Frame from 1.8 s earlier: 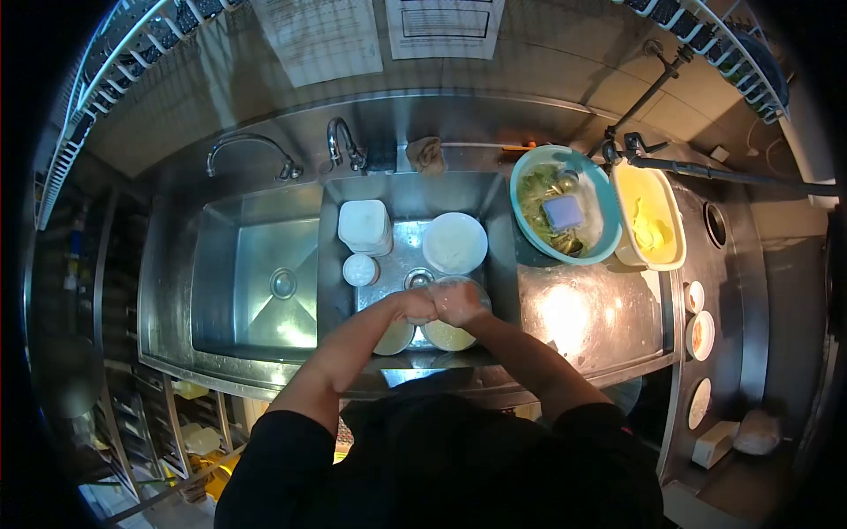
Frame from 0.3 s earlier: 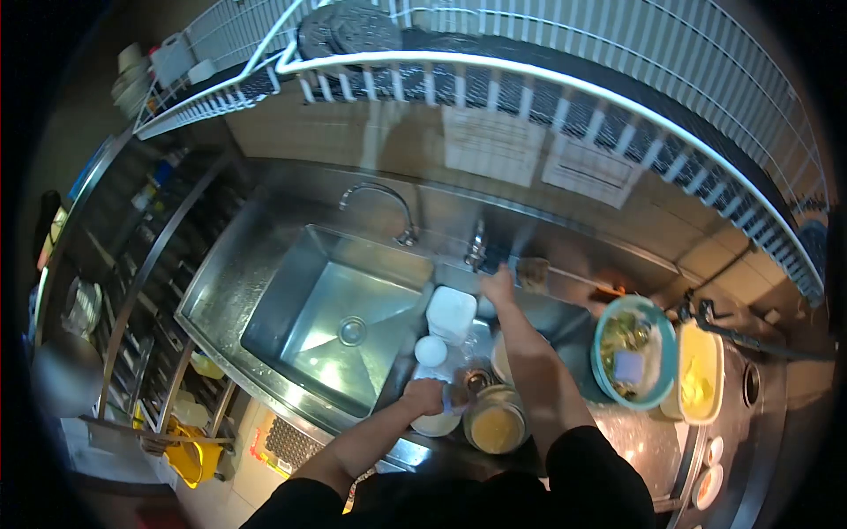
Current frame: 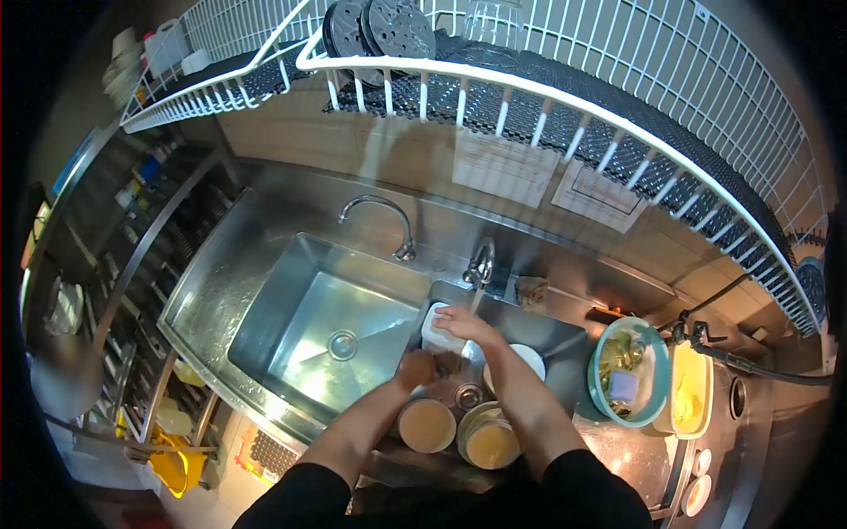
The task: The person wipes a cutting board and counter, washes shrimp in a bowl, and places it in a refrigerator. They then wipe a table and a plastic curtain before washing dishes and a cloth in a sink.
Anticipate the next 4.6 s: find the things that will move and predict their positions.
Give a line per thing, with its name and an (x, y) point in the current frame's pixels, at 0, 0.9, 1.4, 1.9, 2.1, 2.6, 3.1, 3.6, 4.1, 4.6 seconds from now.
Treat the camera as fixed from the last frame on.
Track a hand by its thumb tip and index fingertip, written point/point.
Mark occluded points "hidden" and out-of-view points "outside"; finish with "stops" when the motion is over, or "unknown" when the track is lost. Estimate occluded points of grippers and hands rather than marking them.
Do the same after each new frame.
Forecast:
blue and brown cloth: (443, 365) (464, 326) (479, 319) (464, 321) (467, 334) (468, 324) (472, 318) (471, 319) (468, 315) (475, 373)
left hand: (437, 372)/(433, 364) (452, 331)/(465, 292) (466, 333)/(472, 298) (460, 330)/(469, 274) (452, 322)/(481, 296) (469, 330)/(468, 320) (460, 315)/(470, 281) (464, 317)/(463, 306) (461, 313)/(470, 277) (478, 373)/(477, 362)
right hand: (435, 318)/(435, 311) (466, 299)/(461, 310) (486, 292)/(473, 293) (458, 335)/(457, 318) (465, 326)/(467, 315) (472, 325)/(475, 316) (471, 324)/(470, 313) (468, 323)/(476, 313) (462, 326)/(470, 312) (475, 375)/(483, 368)

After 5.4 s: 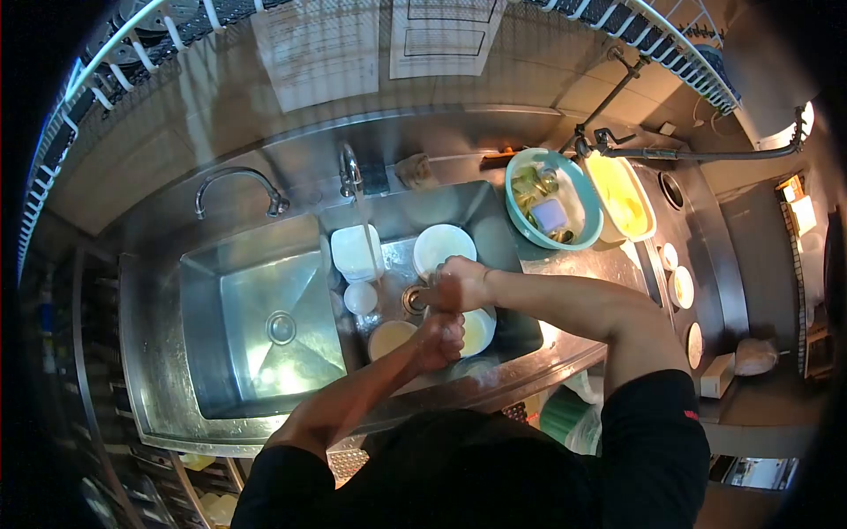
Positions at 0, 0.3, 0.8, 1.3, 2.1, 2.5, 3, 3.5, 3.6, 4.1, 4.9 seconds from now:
blue and brown cloth: (446, 311) (457, 324) (469, 316) (447, 305) (453, 326) (459, 308) (446, 294) (398, 280) (404, 282) (436, 277) (458, 281)
left hand: (459, 321)/(451, 320) (469, 332)/(464, 329) (448, 318)/(457, 277) (464, 313)/(459, 313) (482, 338)/(477, 335) (488, 319)/(482, 321) (470, 320)/(467, 324) (427, 308)/(422, 297) (430, 312)/(425, 299) (456, 315)/(455, 302) (464, 313)/(450, 283)
right hand: (439, 300)/(437, 294) (440, 305)/(438, 296) (461, 321)/(461, 314) (465, 308)/(465, 304) (464, 310)/(458, 297) (465, 302)/(466, 291) (517, 270)/(469, 280) (526, 327)/(519, 239) (515, 331)/(533, 231) (508, 327)/(533, 226) (533, 245)/(530, 222)

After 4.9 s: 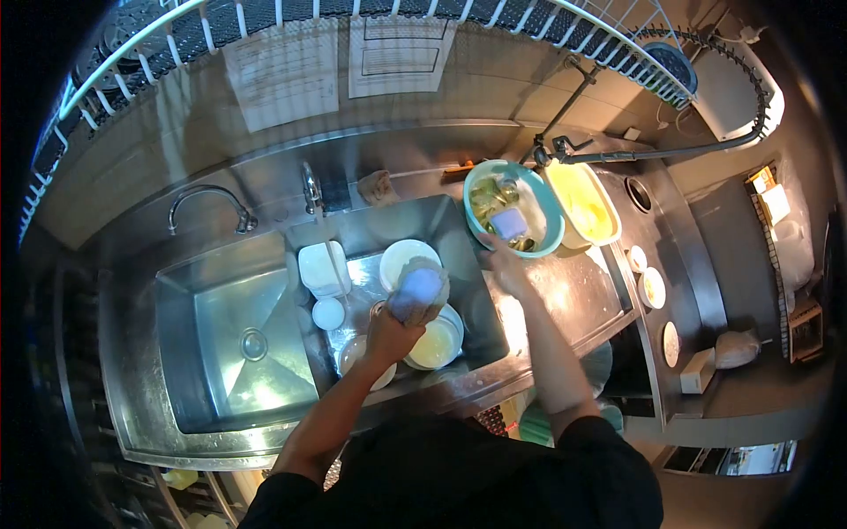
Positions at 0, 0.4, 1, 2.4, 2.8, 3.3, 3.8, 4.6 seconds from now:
blue and brown cloth: (418, 292) (392, 329) (555, 329) (585, 318) stops
left hand: (421, 321)/(406, 293) (401, 349)/(389, 324) (563, 333)/(559, 315) (544, 227)/(535, 229) (546, 217)/(529, 211) (504, 230)/(492, 202) (406, 240)/(395, 241) (325, 212)/(330, 218)
right hand: (488, 252)/(484, 231) (505, 227)/(518, 211) (562, 224)/(560, 214) (528, 233)/(533, 218) (526, 215)/(540, 199) (512, 213)/(505, 210) (449, 305)/(437, 286) (306, 221)/(303, 224)

